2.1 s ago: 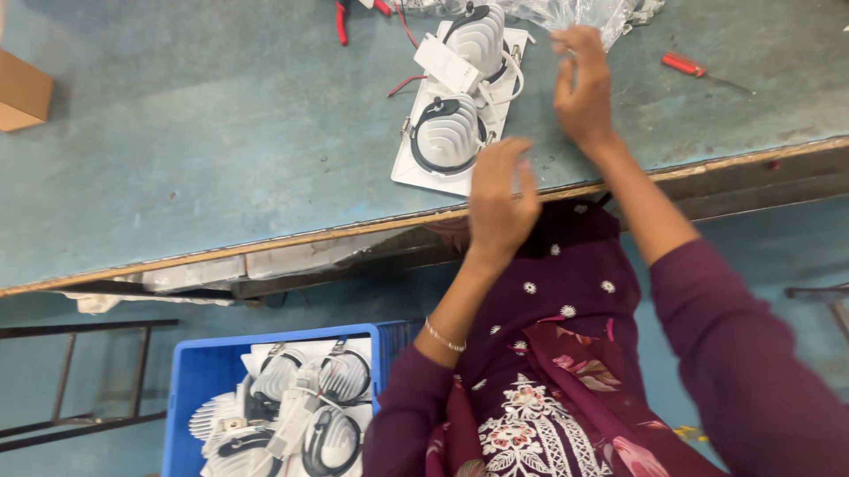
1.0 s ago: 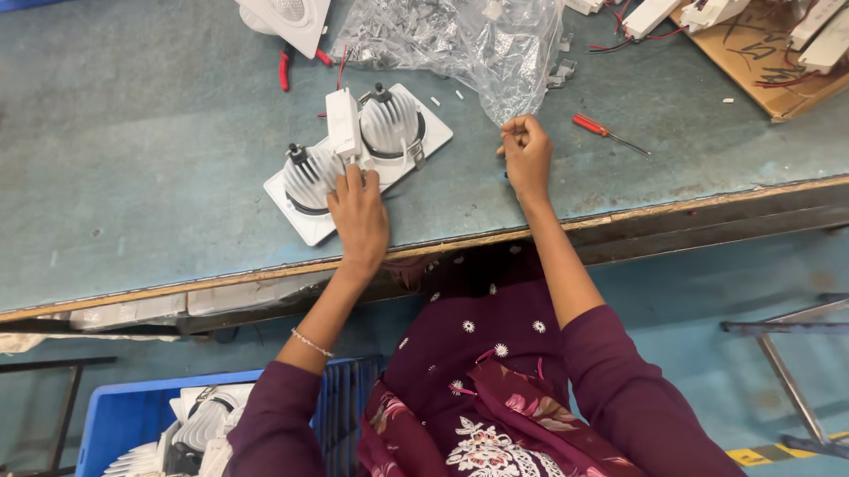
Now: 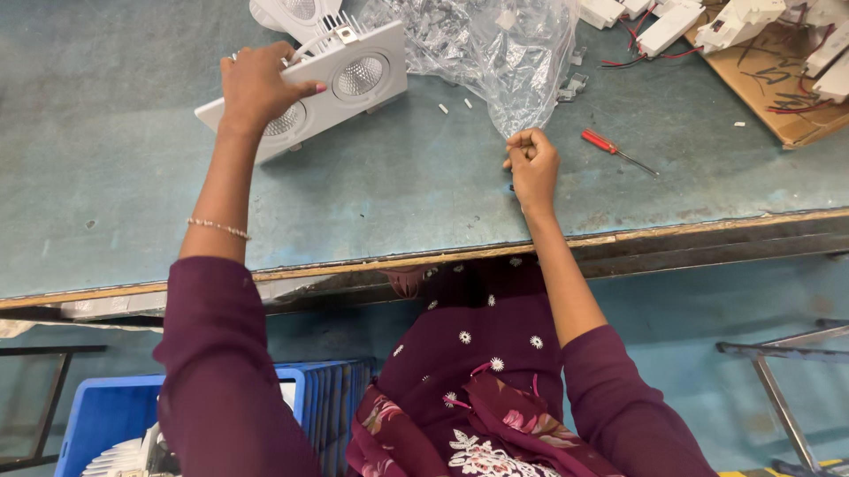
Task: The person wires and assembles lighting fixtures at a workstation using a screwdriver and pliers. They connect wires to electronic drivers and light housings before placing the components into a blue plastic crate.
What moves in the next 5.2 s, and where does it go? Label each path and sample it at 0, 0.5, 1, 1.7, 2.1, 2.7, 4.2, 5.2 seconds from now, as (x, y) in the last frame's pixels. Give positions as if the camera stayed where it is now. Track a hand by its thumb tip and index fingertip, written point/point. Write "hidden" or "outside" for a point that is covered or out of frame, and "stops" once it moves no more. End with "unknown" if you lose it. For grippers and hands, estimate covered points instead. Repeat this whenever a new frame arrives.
white twin downlight fixture with driver: (316, 93) (317, 101) (349, 144) outside outside outside outside (74, 467)
left hand: (322, 89)/(295, 69) (323, 90)/(286, 69) (358, 118)/(331, 111) outside outside outside outside (33, 467)/(45, 469)
right hand: (513, 147)/(511, 144) (509, 148)/(507, 145) (513, 152)/(513, 150) (494, 184)/(490, 184) unknown

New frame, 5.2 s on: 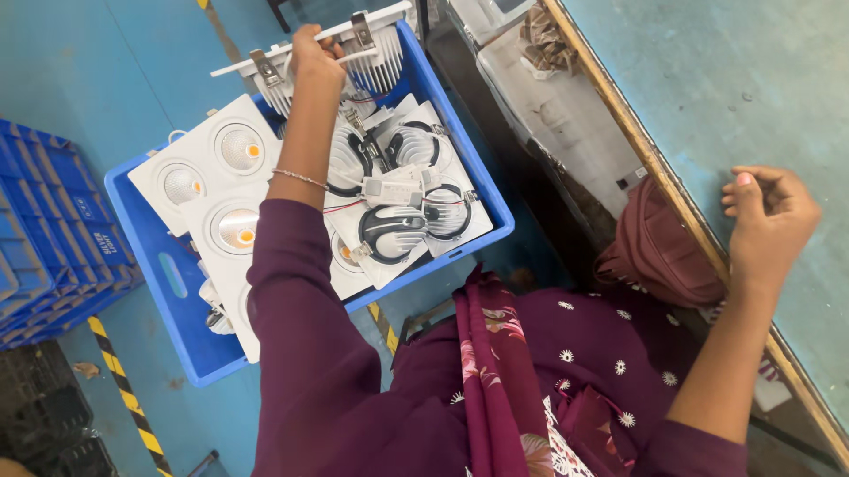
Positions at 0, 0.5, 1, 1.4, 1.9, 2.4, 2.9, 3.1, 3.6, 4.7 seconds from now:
white twin downlight fixture with driver: (325, 56) (345, 53) (341, 55) (347, 91) (347, 44) (242, 125) (174, 399) (272, 399) outside outside
left hand: (314, 23)/(317, 35) (347, 34)/(352, 41) (341, 47)/(341, 49) (346, 57)/(345, 61) (310, 3)/outside (200, 149)/(227, 33) (279, 344)/(289, 241) (366, 379)/(373, 276) outside (793, 132)/outside
right hand: (744, 180)/(736, 179) (753, 176)/(747, 178) (754, 173)/(746, 167) (756, 173)/(748, 169) (741, 182)/(736, 178) (638, 201)/(690, 126) (631, 192)/(682, 116) (638, 228)/(668, 166) outside outside

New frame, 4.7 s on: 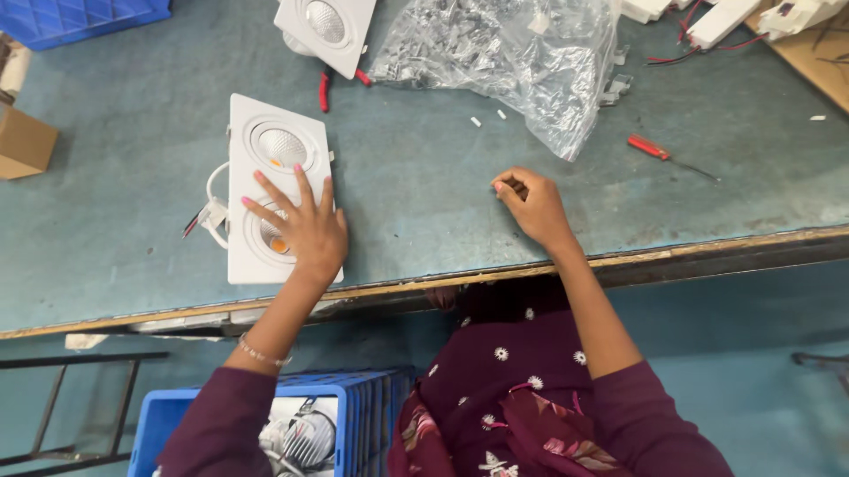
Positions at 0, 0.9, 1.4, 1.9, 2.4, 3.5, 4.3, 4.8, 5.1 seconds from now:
white twin downlight fixture with driver: (280, 189) (114, 186) stops
white twin downlight fixture with loose cables: (326, 23) (326, 23) (326, 23) (326, 23) (326, 23) (326, 23) outside outside (319, 21)
left hand: (342, 218)/(330, 178) (399, 171)/(402, 163) (479, 225)/(484, 217) (487, 228)/(487, 222) (469, 225)/(468, 231) (504, 263)/(494, 282) (321, 24)/(279, 18) (298, 29)/(282, 21) (281, 81)/(274, 68)

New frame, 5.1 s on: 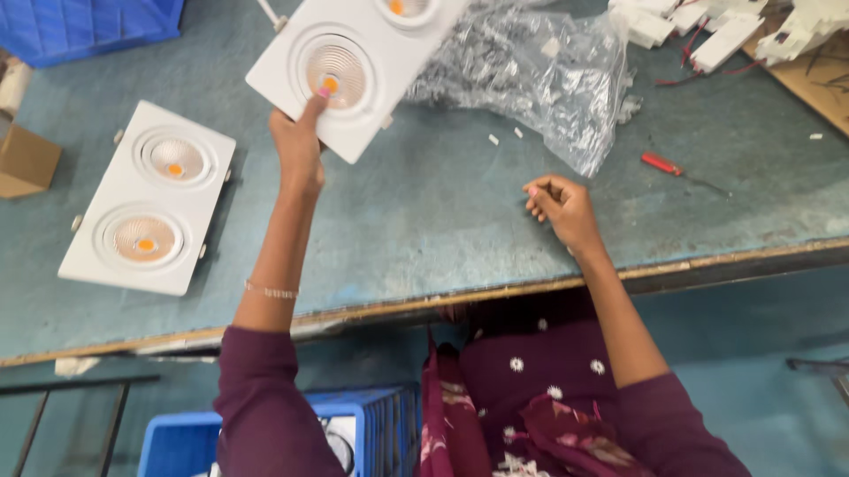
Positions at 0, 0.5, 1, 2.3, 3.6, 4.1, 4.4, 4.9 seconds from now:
white twin downlight fixture with loose cables: (365, 40) (495, 227) (526, 231) (508, 210) stops
red-handled cutting pliers: (355, 95) (355, 95) (355, 95) (343, 87) (594, 416) (508, 409) (504, 395) (507, 389)
left hand: (325, 95)/(315, 83) (421, 266)/(417, 246) (440, 261)/(455, 232) (334, 102)/(320, 111) (487, 367)/(477, 374) (479, 312)/(489, 300) stops
right hand: (533, 187)/(526, 190) (588, 219)/(593, 173) (612, 215)/(630, 215) (660, 191)/(661, 176) (558, 422)/(550, 383) (503, 434)/(490, 400) (504, 417)/(492, 394) (508, 410)/(496, 392)

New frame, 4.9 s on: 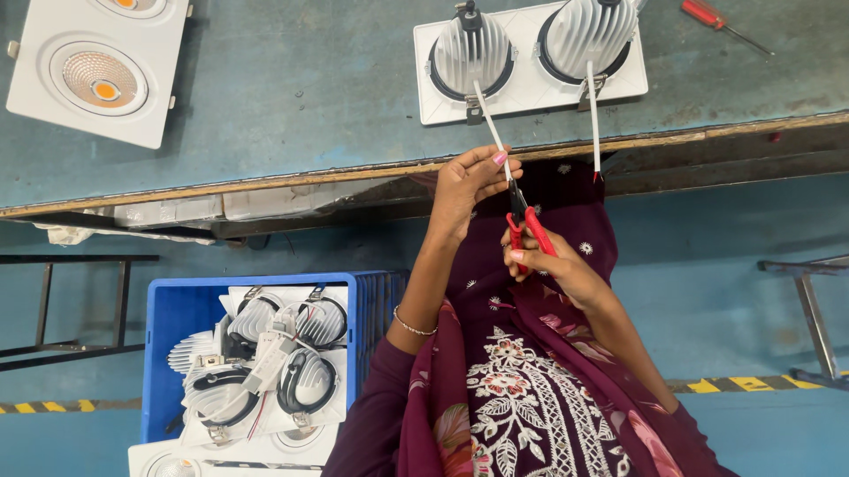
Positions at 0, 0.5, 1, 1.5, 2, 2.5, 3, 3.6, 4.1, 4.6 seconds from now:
red-handled cutting pliers: (523, 220) (521, 218) (547, 193) (537, 228) (539, 218) (538, 222) (537, 221) (530, 223) (536, 228) (573, 214)
left hand: (498, 157)/(506, 150) (498, 156)/(507, 150) (507, 169)/(515, 163) (507, 164)/(516, 159) (511, 166)/(516, 160) (510, 165)/(517, 158) (512, 167)/(517, 160) (510, 168)/(517, 161) (513, 169)/(521, 164) (537, 228)/(546, 214)
right hand: (517, 252)/(505, 241) (518, 251)/(505, 241) (540, 225)/(528, 225) (533, 262)/(523, 258) (535, 248)/(524, 250) (538, 254)/(527, 257) (539, 248)/(534, 254) (532, 256)/(509, 248) (553, 261)/(508, 254) (568, 256)/(532, 223)

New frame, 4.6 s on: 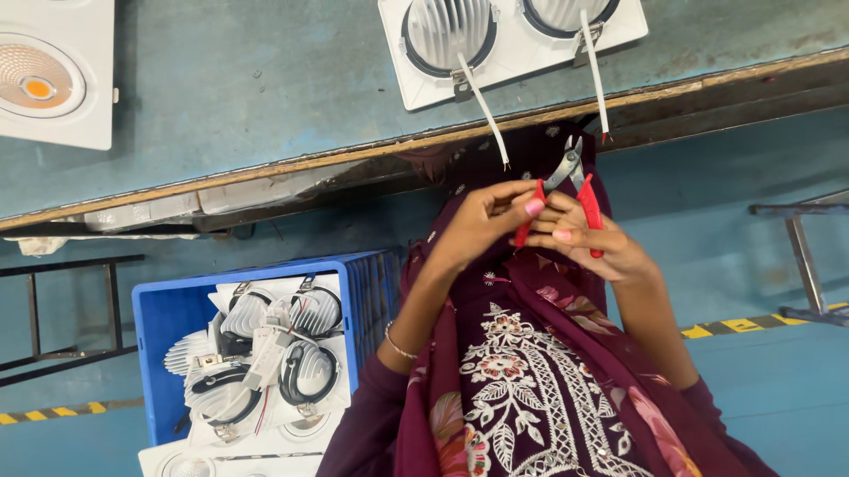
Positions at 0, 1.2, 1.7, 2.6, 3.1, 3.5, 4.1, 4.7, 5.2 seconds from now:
red-handled cutting pliers: (565, 188) (614, 158) (605, 157) (537, 170) (530, 177) (539, 173) (524, 185) (527, 180) (542, 162)
left hand: (529, 202)/(538, 185) (520, 197)/(526, 179) (519, 196)/(525, 178) (522, 189)/(523, 187) (519, 196)/(522, 194) (511, 193)/(515, 206) (504, 195)/(508, 207) (496, 197)/(503, 217) (504, 185)/(514, 199)
right hand: (562, 230)/(524, 197) (629, 206)/(613, 233) (617, 199)/(597, 229) (564, 181)/(557, 217) (553, 192)/(541, 219) (561, 189)/(557, 221) (540, 199)/(517, 219) (540, 195)/(528, 225) (554, 186)/(518, 172)

